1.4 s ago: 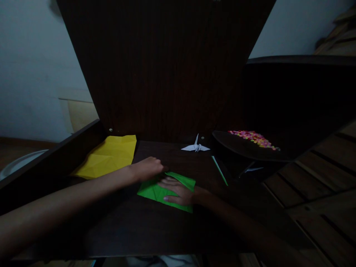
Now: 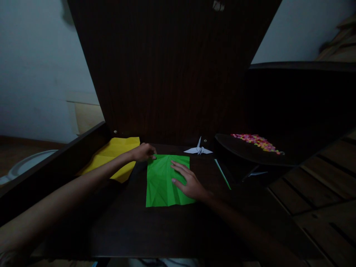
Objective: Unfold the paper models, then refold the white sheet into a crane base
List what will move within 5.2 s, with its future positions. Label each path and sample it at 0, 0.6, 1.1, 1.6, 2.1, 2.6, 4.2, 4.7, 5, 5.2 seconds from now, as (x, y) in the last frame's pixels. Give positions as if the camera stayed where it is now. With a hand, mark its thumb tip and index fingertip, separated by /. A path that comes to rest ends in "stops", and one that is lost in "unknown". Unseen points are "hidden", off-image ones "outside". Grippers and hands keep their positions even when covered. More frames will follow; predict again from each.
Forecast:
green paper sheet: (168, 180) (170, 183) (146, 149) (117, 147) (113, 157) (113, 158) (116, 154) stops
left hand: (155, 159)/(154, 159) (156, 163)/(156, 160) (131, 129)/(128, 132) (123, 165)/(126, 165) (129, 178)/(132, 165) (128, 181)/(134, 166) (122, 168)/(125, 166) unknown
right hand: (173, 181)/(169, 165) (164, 183)/(172, 162) (185, 153)/(186, 144) (175, 165)/(173, 160) (173, 169)/(170, 167) (142, 164)/(139, 159) (119, 154)/(117, 148) (116, 156)/(120, 147) stops

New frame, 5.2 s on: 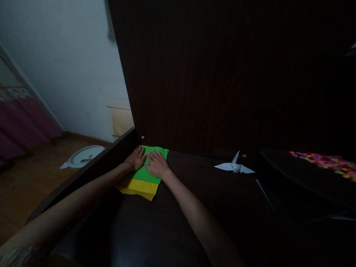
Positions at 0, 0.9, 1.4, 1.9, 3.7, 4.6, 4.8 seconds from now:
green paper sheet: (146, 165) (146, 165) (146, 165) (146, 165) (151, 226) (188, 195) (181, 178)
yellow paper sheet: (139, 183) (139, 183) (132, 189) (132, 189) (140, 173) (128, 188) (128, 188)
right hand: (143, 165)/(146, 155) (131, 210)/(134, 184) (146, 205)/(138, 194) (153, 190)/(142, 185) outside/(162, 251) (223, 191)/(225, 198) (210, 164)/(209, 168)

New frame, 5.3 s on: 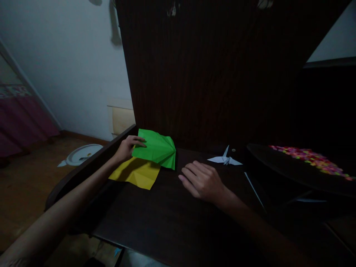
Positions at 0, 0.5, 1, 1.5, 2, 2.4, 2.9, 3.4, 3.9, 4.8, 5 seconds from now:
green paper sheet: (156, 148) (153, 153) (150, 158) (142, 157) stops
right hand: (181, 177)/(182, 175) (185, 184)/(184, 184) (164, 172)/(164, 164) (153, 172)/(153, 166) (149, 178)/(151, 167) (149, 180)/(149, 169) (143, 190)/(141, 177) (147, 177)/(145, 169) (153, 160)/(159, 149) (140, 211)/(140, 189) (164, 196)/(161, 181)

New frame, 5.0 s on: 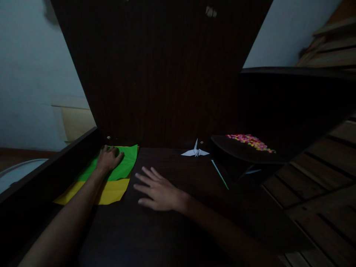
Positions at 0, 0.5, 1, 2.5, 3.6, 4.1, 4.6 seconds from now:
white paper crane: (196, 152) (196, 152) (194, 153) (174, 185) (174, 185) (172, 183) (173, 179)
left hand: (123, 154)/(118, 151) (131, 146)/(134, 144) (163, 177)/(169, 172) (174, 188)/(173, 177) (169, 188)/(171, 181) (168, 184)/(170, 176) (170, 188)/(172, 174)
right hand: (139, 203)/(134, 188) (200, 156)/(198, 148) (197, 156)/(195, 150) (185, 189)/(182, 180) (182, 173)/(183, 180) (179, 176)/(178, 177) (180, 180)/(178, 179)

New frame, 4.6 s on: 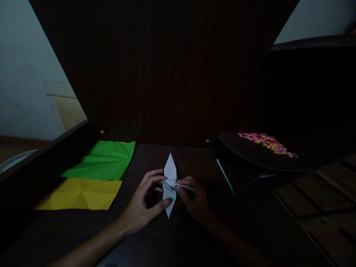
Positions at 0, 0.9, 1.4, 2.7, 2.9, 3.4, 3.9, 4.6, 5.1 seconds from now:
white paper crane: (170, 186) (167, 191) (167, 189) (169, 179) (171, 177) (171, 183) (168, 189) (170, 193) (173, 195)
left hand: (166, 200)/(169, 181) (163, 192)/(165, 189) (163, 194)/(164, 193) (155, 177)/(147, 169) (153, 177)/(141, 166) (159, 186)/(161, 183) (163, 191)/(165, 187) (165, 191)/(167, 193) (166, 192)/(167, 195)
right hand: (178, 187)/(177, 186) (172, 198)/(172, 192) (176, 195)/(175, 192) (184, 177)/(180, 182) (188, 174)/(184, 180) (183, 184)/(179, 183) (172, 200)/(173, 190) (176, 196)/(180, 189) (177, 195)/(182, 192)

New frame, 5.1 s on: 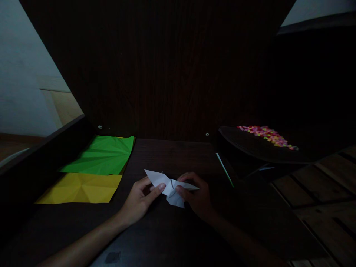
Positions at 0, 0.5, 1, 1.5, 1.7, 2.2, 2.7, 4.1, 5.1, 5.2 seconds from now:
white paper crane: (172, 188) (172, 189) (172, 191) (169, 188) (169, 189) (170, 194) (164, 182) (162, 186) (160, 179) (159, 179)
left hand: (165, 185)/(166, 188) (166, 187)/(167, 189) (165, 188)/(165, 190) (163, 187)/(164, 188) (162, 187)/(163, 189) (161, 191)/(165, 190) (156, 172)/(156, 167) (158, 193)/(161, 174) (158, 187)/(153, 165) (158, 187)/(153, 164)
right hand: (177, 188)/(181, 185) (177, 183)/(180, 182) (180, 178)/(180, 180) (181, 177)/(177, 175) (180, 178)/(178, 177) (178, 179)/(177, 178) (176, 180)/(177, 173) (185, 187)/(177, 188) (187, 177)/(187, 172) (186, 178)/(187, 173)

